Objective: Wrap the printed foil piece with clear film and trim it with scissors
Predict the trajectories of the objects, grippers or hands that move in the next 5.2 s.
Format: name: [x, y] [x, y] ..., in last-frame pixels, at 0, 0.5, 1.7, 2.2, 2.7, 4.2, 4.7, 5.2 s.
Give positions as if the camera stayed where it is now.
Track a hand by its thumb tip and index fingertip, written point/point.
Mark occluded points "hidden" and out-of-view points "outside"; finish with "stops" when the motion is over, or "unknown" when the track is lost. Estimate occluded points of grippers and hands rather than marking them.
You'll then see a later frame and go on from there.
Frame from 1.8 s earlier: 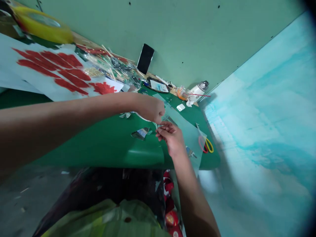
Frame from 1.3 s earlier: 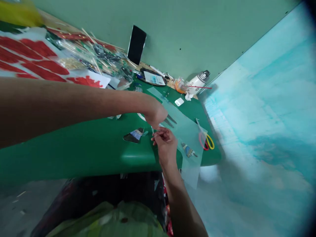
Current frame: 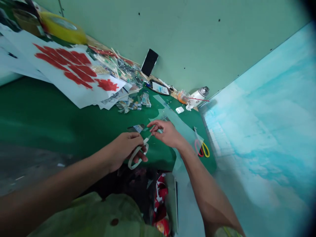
thin clear tape roll: [138, 156] [136, 150] [105, 174] [107, 175] [114, 175] [125, 167] [126, 163] [126, 164]
left hand: [146, 143]/[143, 147] [139, 136]/[140, 137] [110, 156]/[109, 167] [122, 159]/[117, 169] [128, 169]/[122, 180] [136, 150]/[132, 161] [134, 144]/[129, 150] [132, 145]/[128, 152]
right hand: [153, 134]/[146, 129] [143, 129]/[133, 126] [121, 146]/[114, 137] [134, 154]/[125, 143] [134, 156]/[127, 145] [145, 138]/[142, 132] [141, 131]/[135, 127] [141, 132]/[134, 125]

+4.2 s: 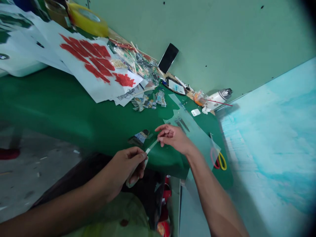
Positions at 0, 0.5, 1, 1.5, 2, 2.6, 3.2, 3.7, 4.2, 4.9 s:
thin clear tape roll: [137, 171] [138, 166] [138, 166] [138, 166] [138, 166] [139, 167] [138, 167] [139, 166] stops
left hand: [150, 154]/[144, 166] [148, 146]/[143, 153] [146, 147]/[141, 155] [146, 146]/[142, 153] [146, 146]/[142, 152] [147, 147]/[143, 153] [148, 146]/[143, 153] [148, 147]/[144, 152] stops
right hand: [160, 140]/[156, 133] [155, 132]/[149, 126] [155, 132]/[148, 125] [155, 132]/[146, 124] [155, 131]/[146, 125] [154, 131]/[152, 125] [152, 134]/[155, 133] [164, 131]/[165, 134] [163, 150]/[159, 152] [216, 160]/[221, 146]

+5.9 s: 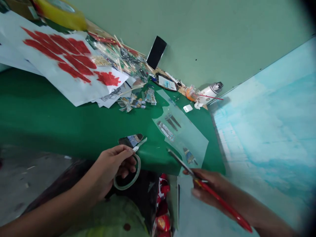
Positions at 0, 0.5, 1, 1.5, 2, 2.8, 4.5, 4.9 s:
thin clear tape roll: [127, 171] [125, 170] [124, 170] [124, 169] [117, 172] [107, 161] hidden [119, 95]
red and yellow scissors: [205, 186] [172, 176] [171, 173] [171, 172] [171, 171] [174, 174] [176, 180] [171, 162]
left hand: [138, 150]/[134, 158] [136, 149]/[132, 161] [135, 151]/[131, 162] [134, 149]/[128, 160] [124, 151]/[121, 157] [111, 140]/[109, 148] unknown
right hand: [196, 193]/[192, 188] [158, 176]/[171, 187] [157, 177]/[171, 183] [157, 175]/[170, 180] [162, 176]/[168, 181] [167, 173]/[169, 176] [179, 178]/[169, 166] [174, 160]/[166, 150]

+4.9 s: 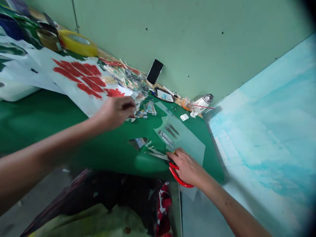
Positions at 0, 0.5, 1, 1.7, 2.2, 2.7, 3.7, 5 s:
thin clear tape roll: [128, 109] [133, 118] [132, 118] [135, 112] [138, 110] [143, 138] [130, 138] [145, 158]
red and yellow scissors: [172, 166] [171, 164] [165, 176] [205, 140] [201, 138] [211, 139] [203, 138] [179, 198]
left hand: [135, 110]/[136, 114] [145, 124]/[148, 126] [145, 124]/[147, 125] [143, 114]/[144, 117] [141, 113]/[139, 119] [140, 133]/[136, 142] [128, 118]/[124, 126] [149, 149]/[144, 157]
right hand: [175, 165]/[167, 155] [174, 164]/[166, 155] [170, 175]/[161, 160] [202, 140]/[204, 134] [201, 137]/[200, 134] [162, 134]/[158, 131] [200, 138]/[201, 135] [178, 202]/[159, 184]

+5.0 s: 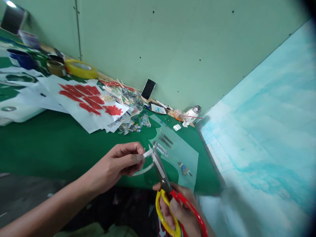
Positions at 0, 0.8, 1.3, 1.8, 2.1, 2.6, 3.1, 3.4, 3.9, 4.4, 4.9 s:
thin clear tape roll: [142, 163] [122, 144] [114, 112] [109, 114] stops
red and yellow scissors: [170, 194] [204, 158] [200, 147] stops
left hand: [145, 155]/[141, 162] [122, 145]/[120, 150] [119, 112]/[119, 115] [117, 116]/[116, 118] [124, 122]/[121, 125] unknown
right hand: [171, 201]/[155, 189] [200, 156]/[201, 153] [200, 147]/[198, 144] [204, 148]/[204, 145] [206, 149]/[206, 146] [153, 163]/[148, 162] [147, 156]/[144, 155] [148, 158]/[145, 155] [145, 159]/[142, 155] [147, 161]/[143, 158] [148, 154]/[147, 151]

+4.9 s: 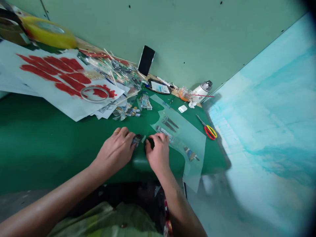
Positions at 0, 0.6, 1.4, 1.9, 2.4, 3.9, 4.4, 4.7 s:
printed foil piece: [137, 140] [132, 153] [129, 154] [130, 170] [135, 182] [134, 175] [135, 171] [132, 169]
left hand: [134, 142]/[133, 140] [129, 156]/[124, 160] [127, 154]/[128, 152] [138, 165]/[137, 166] [142, 180]/[139, 180] [146, 179]/[144, 174] [146, 172]/[145, 171] [142, 172]/[142, 170]
right hand: [149, 141]/[148, 138] [146, 150]/[141, 147] [147, 151]/[145, 142] [150, 157]/[148, 148] [152, 172]/[147, 176] [150, 175]/[149, 176] [153, 175]/[150, 172] [147, 186]/[136, 176]

